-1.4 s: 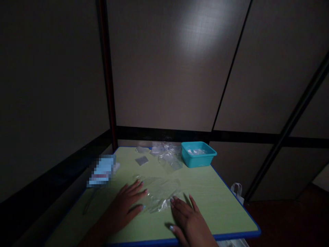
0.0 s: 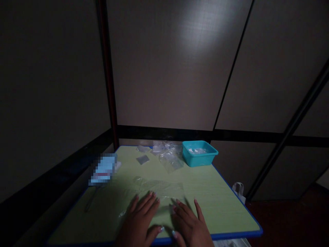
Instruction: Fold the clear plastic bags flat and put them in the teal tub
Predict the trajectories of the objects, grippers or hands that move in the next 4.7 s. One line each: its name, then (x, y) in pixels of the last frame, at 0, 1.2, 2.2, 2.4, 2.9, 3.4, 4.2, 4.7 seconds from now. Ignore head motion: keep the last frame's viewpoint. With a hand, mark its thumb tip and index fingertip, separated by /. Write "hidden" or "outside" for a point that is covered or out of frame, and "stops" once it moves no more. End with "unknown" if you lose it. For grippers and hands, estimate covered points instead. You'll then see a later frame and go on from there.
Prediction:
clear plastic bag: (153, 198) (161, 193) (157, 190) (158, 191) (158, 192) (157, 194) (157, 190) (158, 189)
left hand: (156, 225)/(162, 202) (144, 185)/(141, 191) (147, 184)/(148, 178) (150, 187)/(150, 184) (150, 196)/(144, 192) (147, 185)/(144, 188) (144, 183)/(145, 181) (142, 176)/(141, 176)
right hand: (173, 233)/(171, 216) (182, 191)/(183, 194) (179, 185)/(179, 187) (180, 185)/(179, 187) (180, 183)/(180, 186) (181, 183)/(180, 186) (182, 183)/(181, 185) (183, 185)/(181, 182)

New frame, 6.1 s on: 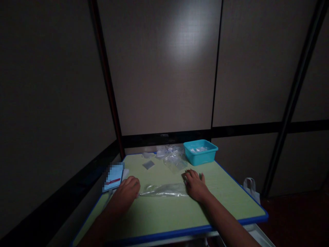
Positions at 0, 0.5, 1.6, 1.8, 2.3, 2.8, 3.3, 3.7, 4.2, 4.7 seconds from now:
clear plastic bag: (160, 190) (167, 190) (171, 189) (167, 190) (172, 190) (167, 185) (166, 190) (167, 191) (161, 183) (164, 188)
left hand: (134, 194)/(139, 193) (176, 214)/(177, 189) (168, 187)/(167, 173) (163, 185)/(164, 173) (165, 191)/(165, 178) (182, 185)/(180, 172) (161, 188)/(159, 176) (160, 184)/(157, 173) (161, 182)/(161, 171) (161, 183)/(157, 171)
right hand: (187, 182)/(183, 176) (188, 183)/(182, 177) (190, 176)/(186, 168) (175, 180)/(172, 169) (181, 185)/(181, 174) (181, 185)/(179, 172) (176, 188)/(176, 175) (174, 191)/(173, 176) (160, 184)/(159, 172) (172, 184)/(170, 172)

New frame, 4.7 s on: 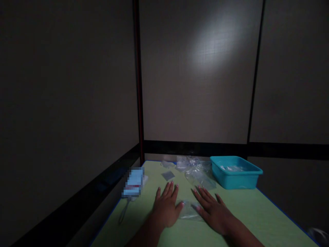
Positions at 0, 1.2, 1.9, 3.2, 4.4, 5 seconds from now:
left hand: (183, 202)/(179, 185) (184, 208)/(187, 206) (186, 217)/(186, 204) (188, 217)/(186, 201) (171, 180)/(176, 187) (185, 193)/(184, 196)
right hand: (197, 207)/(194, 190) (210, 212)/(212, 208) (212, 210)/(217, 210) (201, 188)/(200, 191) (187, 205)/(180, 206) (186, 210)/(178, 203)

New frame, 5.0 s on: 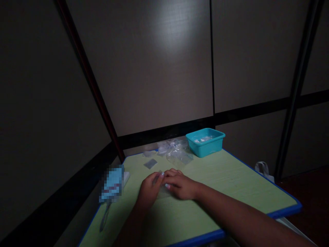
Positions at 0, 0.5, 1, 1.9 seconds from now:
clear plastic bag: (163, 189) (162, 188) (161, 185) (155, 190)
left hand: (164, 174)/(165, 177) (161, 173)/(160, 175) (151, 172)/(149, 170) (146, 186)/(146, 181)
right hand: (167, 188)/(159, 185) (173, 187)/(158, 180) (169, 193)/(163, 177) (167, 203)/(158, 183)

